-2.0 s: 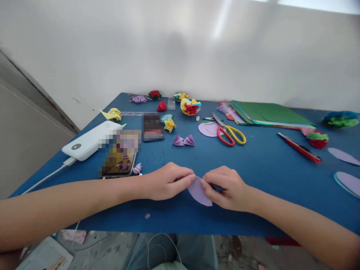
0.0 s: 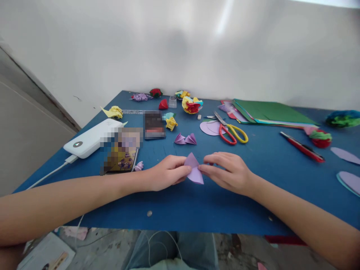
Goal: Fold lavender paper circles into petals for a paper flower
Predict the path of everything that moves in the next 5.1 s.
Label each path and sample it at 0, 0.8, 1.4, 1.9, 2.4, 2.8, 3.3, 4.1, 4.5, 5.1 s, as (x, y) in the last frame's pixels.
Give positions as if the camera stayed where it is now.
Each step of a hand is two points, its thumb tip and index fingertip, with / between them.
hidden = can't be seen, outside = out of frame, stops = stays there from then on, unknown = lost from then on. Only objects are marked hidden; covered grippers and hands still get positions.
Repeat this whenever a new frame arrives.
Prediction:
left hand: (193, 168)/(188, 178) (195, 166)/(190, 178) (195, 165)/(192, 176) (195, 170)/(193, 181) (197, 174)/(189, 183) (197, 176)/(190, 185) (197, 179)/(196, 182) (198, 174)/(195, 179) (199, 169)/(195, 175) (198, 176)/(198, 181)
right hand: (208, 171)/(200, 169) (204, 169)/(203, 169) (201, 165)/(201, 160) (200, 169)/(197, 168) (199, 169)/(199, 172) (199, 171)/(198, 178) (199, 175)/(199, 179) (199, 178)/(205, 182) (202, 167)/(207, 175) (200, 178)/(201, 186)

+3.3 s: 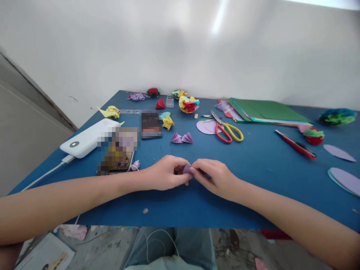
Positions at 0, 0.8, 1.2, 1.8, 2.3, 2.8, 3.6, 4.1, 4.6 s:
lavender paper petal: (188, 170) (189, 166) (191, 161) (193, 167) (194, 164) (195, 163) (192, 167) (191, 176) (198, 171)
left hand: (192, 177)/(192, 180) (193, 172)/(190, 177) (194, 167)/(190, 173) (193, 174)/(194, 179) (189, 174)/(188, 178) (192, 171)/(182, 177) (191, 175)/(186, 184) (190, 183)/(183, 190) (191, 176)/(190, 184)
right hand: (194, 173)/(194, 177) (194, 176)/(200, 180) (196, 165)/(202, 173) (195, 176)/(196, 184) (196, 173)/(195, 176) (193, 169)/(199, 173) (193, 174)/(199, 185) (194, 178)/(197, 187) (196, 180)/(196, 187)

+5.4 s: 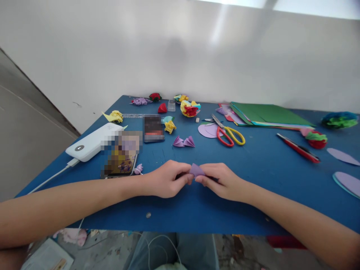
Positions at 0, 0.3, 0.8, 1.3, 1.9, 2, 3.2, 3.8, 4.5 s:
lavender paper petal: (196, 171) (199, 163) (197, 156) (197, 156) (197, 152) (193, 148) (191, 146) stops
lavender paper circle: (209, 130) (209, 130) (209, 130) (208, 131) (208, 135) (208, 136) (201, 138) (205, 142) (196, 169)
left hand: (191, 178)/(190, 185) (190, 163)/(191, 164) (186, 161)/(190, 161) (187, 164)/(190, 168) (193, 176)/(203, 168) (190, 171)/(197, 159) (189, 187)/(190, 185) (190, 188)/(191, 186) (183, 168)/(185, 166)
right hand: (198, 180)/(199, 186) (203, 167)/(200, 171) (207, 144)/(204, 137) (207, 142)/(204, 135) (205, 142)/(209, 129) (206, 141)/(208, 131) (197, 149)/(199, 133) (201, 146)/(203, 133) (198, 189)/(192, 163)

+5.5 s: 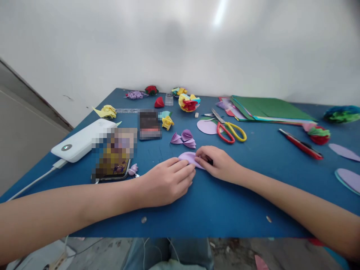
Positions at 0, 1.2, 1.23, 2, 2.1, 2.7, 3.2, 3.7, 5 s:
left hand: (190, 185)/(196, 175) (186, 175)/(188, 163) (186, 175)/(188, 162) (184, 172)/(181, 167) (184, 173)/(183, 165) (179, 171)/(176, 168) (182, 166)/(183, 155) (188, 176)/(181, 171) (177, 166)/(186, 163)
right hand: (198, 160)/(198, 160) (198, 163)/(191, 155) (198, 163)/(192, 155) (196, 185)/(188, 164) (197, 186)/(190, 165) (198, 183)/(205, 170) (200, 166)/(193, 156) (200, 179)/(198, 170) (201, 175)/(199, 176)

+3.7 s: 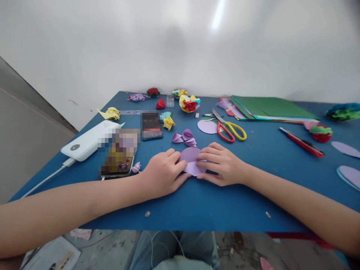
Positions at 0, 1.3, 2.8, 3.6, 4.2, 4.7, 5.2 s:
left hand: (189, 173)/(182, 169) (178, 164)/(187, 161) (191, 178)/(192, 168) (191, 179)/(192, 168) stops
right hand: (201, 177)/(199, 168) (202, 173)/(199, 174) (200, 162)/(204, 165) (204, 161)/(204, 160) (198, 182)/(194, 170) (197, 184)/(193, 168) (197, 184)/(204, 173)

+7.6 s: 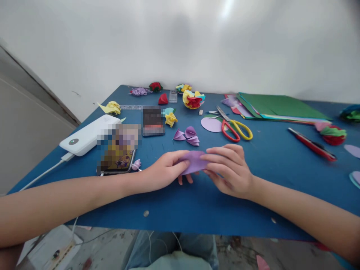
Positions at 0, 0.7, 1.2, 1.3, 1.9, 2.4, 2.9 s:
lavender paper circle: (193, 162) (192, 164) (193, 165) (193, 165) (195, 164) (205, 178) (204, 174)
left hand: (195, 164)/(203, 161) (198, 171)/(203, 172) (197, 167)/(202, 174) (197, 167)/(202, 174) (194, 163)/(200, 174) (189, 183)/(195, 182) (186, 179)/(191, 179)
right hand: (207, 169)/(206, 169) (206, 166)/(205, 164) (206, 165)/(205, 164) (206, 165)/(205, 164) (202, 165)/(201, 159) (197, 186)/(198, 183) (200, 180)/(198, 179)

